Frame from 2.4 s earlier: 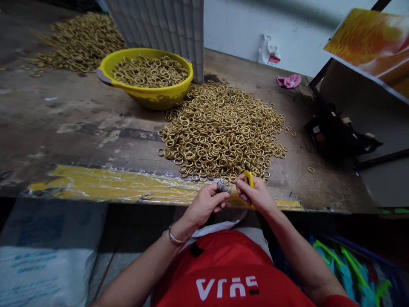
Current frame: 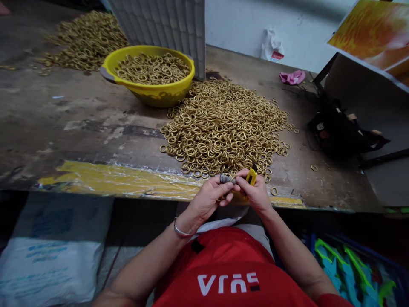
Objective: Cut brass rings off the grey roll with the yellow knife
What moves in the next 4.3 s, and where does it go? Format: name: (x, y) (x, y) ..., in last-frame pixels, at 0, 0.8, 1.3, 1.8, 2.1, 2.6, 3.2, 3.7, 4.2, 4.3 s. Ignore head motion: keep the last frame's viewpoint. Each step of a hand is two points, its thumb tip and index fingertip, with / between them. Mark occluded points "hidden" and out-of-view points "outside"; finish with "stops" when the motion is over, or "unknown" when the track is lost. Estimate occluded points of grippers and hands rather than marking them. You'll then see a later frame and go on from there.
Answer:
yellow utility knife: (252, 177) (257, 170) (250, 180) (248, 179) (247, 184) (238, 186) (282, 187) (265, 190) (254, 192) (249, 196)
brass ring: (273, 191) (273, 191) (273, 191) (273, 191) (273, 191) (273, 191) (273, 190) (251, 188) (242, 184) (241, 184)
left hand: (236, 184)/(237, 185) (232, 200)/(229, 202) (229, 194)/(227, 189) (229, 187)/(228, 187) (229, 190)/(228, 192) (226, 194)/(224, 201) (211, 220)/(206, 221) (251, 202)/(244, 203) (240, 189)/(238, 193) (240, 190)/(239, 193)
right hand: (236, 178)/(235, 179) (253, 172)/(251, 176) (235, 181)/(235, 179) (232, 184)/(232, 184) (234, 184)/(231, 189) (249, 187)/(241, 183) (277, 189)/(281, 194) (254, 183)/(252, 183) (248, 192)/(243, 189) (251, 198)/(242, 193)

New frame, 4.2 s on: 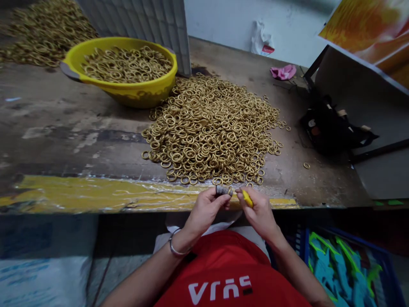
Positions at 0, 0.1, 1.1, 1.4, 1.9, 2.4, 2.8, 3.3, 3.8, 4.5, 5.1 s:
yellow utility knife: (247, 198) (242, 201) (268, 175) (263, 174) (262, 175) (256, 194) (263, 199) (258, 196) (295, 170) (259, 193) (252, 192)
brass ring: hidden hidden (297, 176) (297, 176) (297, 176) (297, 176) (297, 176) (297, 176) (277, 181) (245, 190) (246, 190)
left hand: (231, 196)/(230, 199) (232, 197)/(231, 199) (235, 194)/(232, 194) (238, 190)/(238, 197) (239, 192)/(241, 192) (242, 200)/(245, 198) (248, 203)/(244, 206) (252, 210)/(249, 215) (252, 199)/(247, 197) (242, 194)/(240, 193) (244, 197)/(241, 202)
right hand: (241, 198)/(235, 194) (244, 203)/(235, 199) (264, 173)/(263, 175) (260, 175)/(259, 178) (250, 180)/(252, 180) (245, 196)/(245, 192) (253, 198)/(253, 202) (269, 199)/(263, 198) (297, 175)/(296, 174) (248, 185)/(250, 193) (262, 191)/(256, 190)

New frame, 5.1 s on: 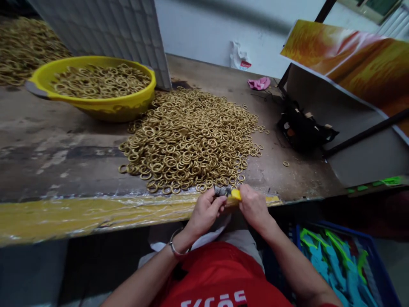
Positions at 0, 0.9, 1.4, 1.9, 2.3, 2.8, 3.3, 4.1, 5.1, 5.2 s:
yellow utility knife: (236, 194) (273, 158) (224, 185) (221, 192) (222, 200) (232, 189) (237, 179) (234, 187) (247, 174) (245, 175)
brass ring: (286, 164) (246, 179) (217, 189) (217, 191) (215, 201) (219, 200) hidden hidden hidden hidden
handful of brass rings: hidden (213, 210) (199, 197) (197, 208) (195, 218) (196, 216) (198, 214) (206, 211) hidden hidden
left hand: (225, 199)/(223, 205) (224, 191)/(224, 202) (210, 195)/(207, 190) (204, 197)/(206, 201) (206, 201)/(207, 206) (212, 211)/(211, 216) (209, 197)/(207, 199) (216, 195)/(221, 199) (211, 196)/(208, 204) (208, 195)/(206, 199)
right hand: (245, 192)/(240, 192) (271, 161)/(271, 164) (208, 183)/(213, 181) (207, 186)/(210, 186) (228, 204)/(219, 202) (244, 191)/(236, 191) (232, 179)/(236, 183) (223, 189)/(226, 196) (241, 176)/(247, 180) (240, 177)/(244, 180)

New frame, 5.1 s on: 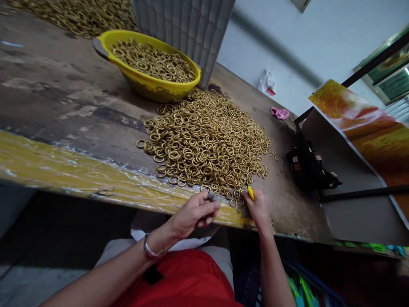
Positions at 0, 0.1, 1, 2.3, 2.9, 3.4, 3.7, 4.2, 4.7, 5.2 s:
yellow utility knife: (251, 193) (248, 193) (236, 206) (245, 203) (239, 214) (229, 215) (227, 216) (244, 203) (246, 208) (243, 216)
brass ring: hidden hidden hidden hidden hidden hidden hidden (233, 204) (233, 204) (224, 223)
handful of brass rings: hidden hidden hidden hidden hidden (205, 207) (198, 219) (186, 240) hidden hidden
left hand: (222, 203)/(213, 209) (219, 201)/(213, 204) (219, 206)/(218, 206) (219, 204)/(215, 205) (220, 217)/(225, 215) (220, 210)/(216, 212) (221, 213)/(218, 215) (192, 250)/(189, 253) (197, 237)/(191, 245) (222, 228)/(220, 232)
right hand: (245, 192)/(248, 198) (243, 193)/(245, 197) (227, 197)/(227, 203) (239, 204)/(244, 209) (229, 209)/(231, 212) (229, 216)/(227, 221) (233, 221)/(227, 218) (240, 201)/(243, 209) (236, 208)/(236, 214) (227, 220)/(228, 227)

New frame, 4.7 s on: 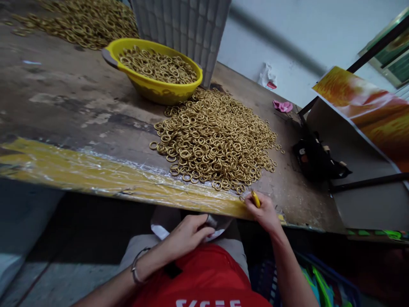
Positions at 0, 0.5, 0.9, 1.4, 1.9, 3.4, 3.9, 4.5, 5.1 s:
yellow utility knife: (256, 200) (255, 207) (240, 213) (251, 198) (248, 190) (246, 197) (237, 208) (254, 200) (246, 208)
brass ring: (243, 197) (238, 214) (233, 210) (237, 214) hidden hidden hidden hidden hidden
left hand: (213, 228)/(208, 235) (237, 217)/(235, 222) (236, 213)/(232, 215) (235, 218)/(231, 224) (226, 202)/(224, 204) (234, 198)/(231, 201) (229, 203)/(227, 207) (225, 211)/(218, 216) (229, 208)/(226, 211)
right hand: (247, 200)/(247, 206) (240, 210)/(242, 217) (245, 216)/(238, 215) (257, 203)/(253, 205) (244, 190)/(244, 195) (237, 194)/(234, 199) (245, 214)/(234, 206) (248, 200)/(251, 206) (234, 211)/(236, 219)

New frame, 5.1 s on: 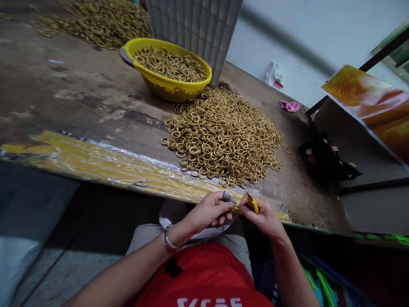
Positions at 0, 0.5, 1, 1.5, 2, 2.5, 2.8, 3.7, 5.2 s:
yellow utility knife: (253, 205) (244, 211) (245, 200) (245, 187) (256, 201) (242, 204) (239, 203) (243, 184) (252, 190)
left hand: (237, 203)/(233, 207) (238, 205)/(231, 209) (239, 208)/(232, 211) (231, 194)/(228, 199) (243, 204)/(237, 206) (241, 199)/(235, 204) (239, 200)/(234, 202) (227, 190)/(222, 195) (237, 194)/(236, 198)
right hand: (241, 207)/(243, 214) (247, 214)/(239, 212) (257, 205)/(250, 201) (247, 190)/(245, 193) (244, 200)/(246, 210) (249, 210)/(239, 204) (248, 209)/(238, 202) (247, 187)/(241, 186) (240, 190)/(237, 193)

